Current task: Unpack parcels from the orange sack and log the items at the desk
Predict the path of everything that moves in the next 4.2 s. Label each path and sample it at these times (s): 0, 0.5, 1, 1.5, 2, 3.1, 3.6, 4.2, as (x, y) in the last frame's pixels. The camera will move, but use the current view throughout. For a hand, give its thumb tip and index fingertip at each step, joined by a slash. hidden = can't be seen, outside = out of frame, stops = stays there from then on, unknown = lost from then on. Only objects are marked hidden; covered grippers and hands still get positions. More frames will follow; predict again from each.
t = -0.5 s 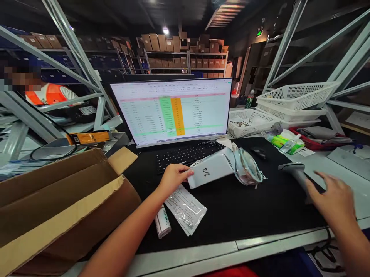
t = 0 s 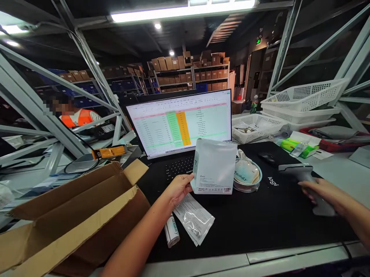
light blue and white product box: (214, 167) (212, 164) (211, 164) (223, 188) (246, 213) (221, 203) stops
gray barcode scanner: (304, 178) (275, 213) (282, 212) (337, 184) hidden hidden hidden (330, 181)
left hand: (197, 172)/(199, 179) (196, 172)/(198, 177) (196, 173)/(197, 176) (196, 185)/(193, 195) (212, 202)/(207, 211) (195, 185)/(192, 189) (183, 181)/(180, 172) (184, 181)/(181, 171)
right hand: (299, 176)/(305, 186) (277, 233)/(273, 231) (284, 229)/(280, 224) (324, 186)/(335, 193) (295, 183)/(297, 173) (265, 159)/(265, 153) stops

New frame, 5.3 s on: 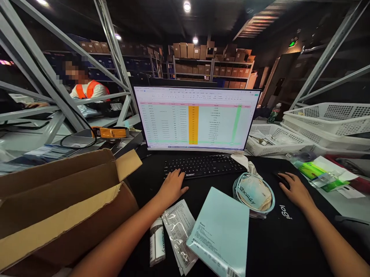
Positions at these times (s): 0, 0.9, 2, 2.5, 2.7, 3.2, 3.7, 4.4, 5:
light blue and white product box: (221, 232) (221, 232) (221, 232) (223, 236) (225, 234) (225, 243) stops
round clear pouch with blue trim: (253, 193) (253, 193) (253, 193) (253, 193) (251, 191) (263, 187) (231, 188) (200, 162) (221, 187)
black computer mouse: (283, 180) (283, 178) (284, 179) (293, 179) (296, 182) stops
left hand: (184, 186)/(184, 174) (220, 171)/(217, 163) (217, 186)/(217, 178) (217, 215)/(217, 188) (218, 217)/(218, 190) (218, 221)/(218, 190) (222, 191)/(213, 170) (192, 163)/(193, 163) (213, 195)/(212, 173)
right hand: (280, 181)/(279, 174) (280, 181)/(278, 173) (279, 180)/(277, 173) (281, 177)/(279, 170) (260, 184)/(260, 180) (275, 180)/(280, 172) (252, 176)/(256, 160) (220, 182)/(221, 159) (252, 164)/(247, 164)

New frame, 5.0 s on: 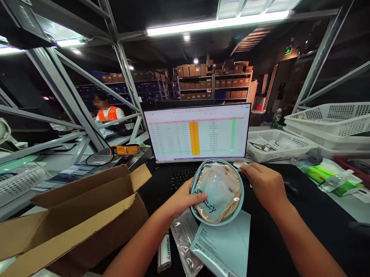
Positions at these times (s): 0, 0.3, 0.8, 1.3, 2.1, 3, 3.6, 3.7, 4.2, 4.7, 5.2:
round clear pouch with blue trim: (217, 192) (225, 208) (208, 178) (214, 187) (219, 187) (223, 200) (197, 195) (187, 187) (187, 176) (191, 169) (204, 239)
left hand: (207, 198)/(210, 180) (213, 214)/(217, 193) (204, 188)/(200, 168) (204, 202)/(206, 181) (213, 197)/(212, 177) (215, 206)/(212, 195) (200, 189)/(198, 181) (180, 173)/(180, 166) (175, 163)/(185, 161) (182, 168)/(196, 164) (206, 208)/(209, 201)
right hand: (243, 170)/(240, 170) (231, 178)/(228, 178) (224, 183)/(220, 183) (220, 201)/(216, 178) (222, 190)/(220, 189) (245, 190)/(231, 180) (215, 165)/(216, 170) (222, 158)/(223, 164) (212, 152)/(197, 136) (206, 200)/(204, 191) (233, 195)/(219, 182)

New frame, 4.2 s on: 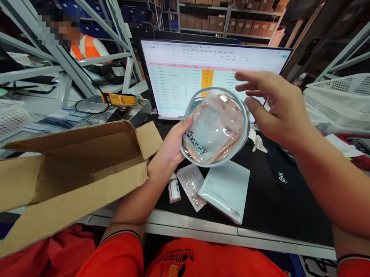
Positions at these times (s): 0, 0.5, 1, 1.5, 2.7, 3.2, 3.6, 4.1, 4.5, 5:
round clear pouch with blue trim: (215, 127) (213, 121) (232, 179) (229, 184) (226, 159) (229, 161) (226, 162) (227, 162) (229, 159) (233, 167)
left hand: (193, 113)/(201, 114) (195, 122)/(211, 120) (226, 161)/(224, 156) (231, 167)/(224, 164) (225, 144)/(223, 144) (228, 145)/(223, 147) (229, 146)/(222, 148) (225, 144)/(221, 147) (222, 143)/(221, 145) (230, 151)/(224, 153)
right hand: (250, 101)/(239, 71) (224, 155)/(225, 146) (254, 152)/(240, 139) (244, 161)/(241, 163) (256, 155)/(253, 157) (254, 163)/(248, 150) (252, 161)/(251, 164) (257, 161)/(259, 168) (241, 192)/(242, 202) (284, 153)/(289, 144)

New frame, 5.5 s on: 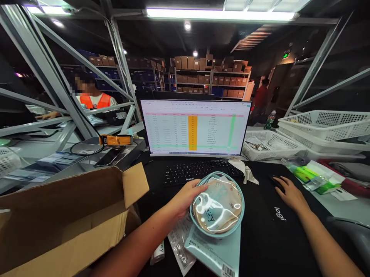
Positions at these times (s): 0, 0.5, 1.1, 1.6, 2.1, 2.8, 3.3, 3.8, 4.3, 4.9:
light blue and white product box: (217, 246) (217, 246) (217, 246) (217, 233) (220, 239) (242, 226) (240, 240) (260, 215) (247, 225) (244, 220)
round clear pouch with blue trim: (217, 205) (209, 183) (208, 174) (204, 171) (201, 167) (179, 151) (181, 152) (184, 159) (187, 159) (191, 158)
left hand: (212, 185)/(208, 189) (203, 177)/(199, 175) (200, 176)/(194, 170) (198, 184)/(201, 182) (194, 180)/(196, 178) (177, 165)/(167, 164) (178, 167)/(168, 165) (180, 165)/(169, 159) (182, 166)/(170, 160) (191, 173)/(174, 166)
right hand: (276, 186)/(274, 178) (277, 186)/(275, 178) (277, 185)/(280, 176) (228, 224)/(227, 204) (237, 224)/(232, 209) outside outside (286, 202)/(283, 201) (264, 201)/(261, 198) (259, 199)/(256, 197)

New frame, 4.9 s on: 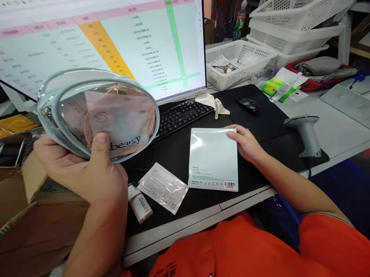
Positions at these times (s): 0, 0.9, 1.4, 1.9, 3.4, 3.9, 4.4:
light blue and white product box: (213, 158) (215, 158) (228, 156) (282, 147) (219, 182) stops
round clear pouch with blue trim: (101, 115) (125, 121) (122, 125) (107, 131) (201, 160) stops
left hand: (112, 141)/(72, 141) (125, 138)/(93, 135) (109, 134)/(90, 135) (97, 135)/(80, 130) (188, 163)/(183, 141) stops
right hand: (226, 132)/(225, 130) (226, 132)/(223, 131) (234, 128)/(227, 131) (270, 124)/(229, 131) (244, 110)/(242, 101) stops

